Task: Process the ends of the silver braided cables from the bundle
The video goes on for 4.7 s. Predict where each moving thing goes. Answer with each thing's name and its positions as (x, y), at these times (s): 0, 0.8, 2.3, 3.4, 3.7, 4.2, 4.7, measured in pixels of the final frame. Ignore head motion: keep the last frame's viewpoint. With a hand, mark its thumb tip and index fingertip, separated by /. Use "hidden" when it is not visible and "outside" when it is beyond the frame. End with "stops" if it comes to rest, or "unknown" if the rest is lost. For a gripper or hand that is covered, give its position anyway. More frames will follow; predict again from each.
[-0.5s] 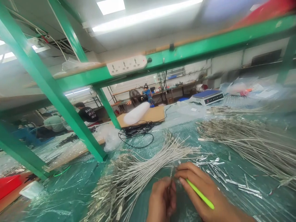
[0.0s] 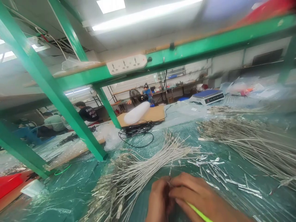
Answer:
neon green pick tool: (197, 211) (199, 191) (199, 197) (215, 157) (203, 197) (209, 181) (205, 171)
silver braided cable: (169, 179) (171, 178) (168, 178) (162, 183) (164, 183) (166, 183) (168, 181)
left hand: (170, 176)/(171, 191) (168, 176)/(176, 192) (166, 175)/(173, 190) (161, 173)/(166, 187) (162, 175)/(168, 189) (165, 176)/(170, 192) (167, 175)/(175, 188)
right hand: (182, 194)/(171, 194) (186, 183)/(176, 183) (186, 188)/(178, 192) (202, 149)/(197, 148) (187, 187)/(176, 185) (194, 172)/(185, 168) (191, 162)/(184, 159)

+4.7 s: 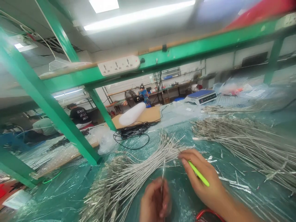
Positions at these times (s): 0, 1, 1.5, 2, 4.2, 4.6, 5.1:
neon green pick tool: (197, 171) (174, 205) stops
silver braided cable: (162, 184) (170, 180) (163, 177) (167, 178) (169, 184) (170, 180) (161, 174)
left hand: (161, 178)/(169, 191) (174, 183)/(179, 189) (167, 176)/(167, 182) (166, 178)/(168, 185) (176, 185)/(176, 183) (176, 185)/(178, 188) (165, 178)/(168, 178)
right hand: (184, 163)/(178, 160) (171, 175)/(176, 184) (174, 193)/(171, 196) (170, 174)/(170, 178) (171, 182)/(176, 185) (175, 165)/(179, 174) (178, 161)/(176, 167)

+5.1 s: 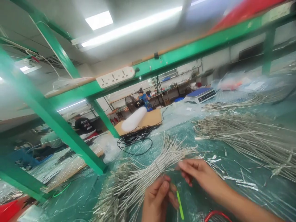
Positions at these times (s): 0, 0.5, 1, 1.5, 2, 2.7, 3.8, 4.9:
silver braided cable: (165, 178) (173, 183) (176, 186) (174, 185) (177, 186) (176, 185) (178, 187) (176, 196)
left hand: (168, 182)/(172, 181) (179, 186)/(185, 192) (180, 187)/(184, 188) (176, 184)/(185, 196) (181, 186)/(183, 189) (180, 187)/(182, 192) (180, 188)/(179, 191) (176, 184)/(181, 196)
right hand: (180, 163)/(179, 170) (174, 178)/(176, 182) (178, 163)/(186, 173) (175, 179)/(174, 180) (175, 177)/(180, 185) (175, 180)/(177, 184) (178, 168)/(189, 180) (181, 171)/(180, 169)

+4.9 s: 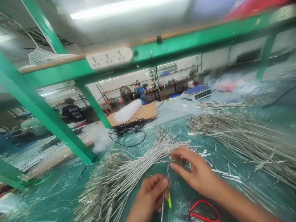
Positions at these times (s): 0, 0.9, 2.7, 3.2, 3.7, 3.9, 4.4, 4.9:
neon green pick tool: (169, 198) (169, 198) (169, 198) (173, 164) (194, 160) (191, 163) (192, 163) (192, 161)
silver braided cable: (166, 188) (167, 177) (160, 189) (159, 188) (160, 191) stops
left hand: (167, 177)/(170, 188) (172, 178)/(170, 185) (161, 171)/(166, 175) (159, 171)/(164, 173) (159, 170)/(165, 176) (160, 170)/(166, 177) (162, 173)/(167, 179) (162, 173)/(168, 180)
right hand: (173, 163)/(172, 162) (170, 175)/(175, 181) (173, 184)/(168, 187) (177, 168)/(176, 168) (179, 151)/(175, 166) (175, 157)/(174, 173) (175, 155)/(174, 171) (175, 154)/(176, 170)

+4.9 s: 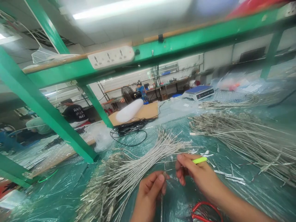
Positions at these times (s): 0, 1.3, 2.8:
neon green pick tool: (195, 162) (190, 167) (188, 169)
silver braided cable: (163, 191) (163, 191) (164, 176)
left hand: (163, 173)/(169, 180) (164, 173)/(166, 178) (163, 180)/(167, 183)
right hand: (176, 154)/(178, 171) (182, 150)/(186, 175) (167, 173)/(176, 181)

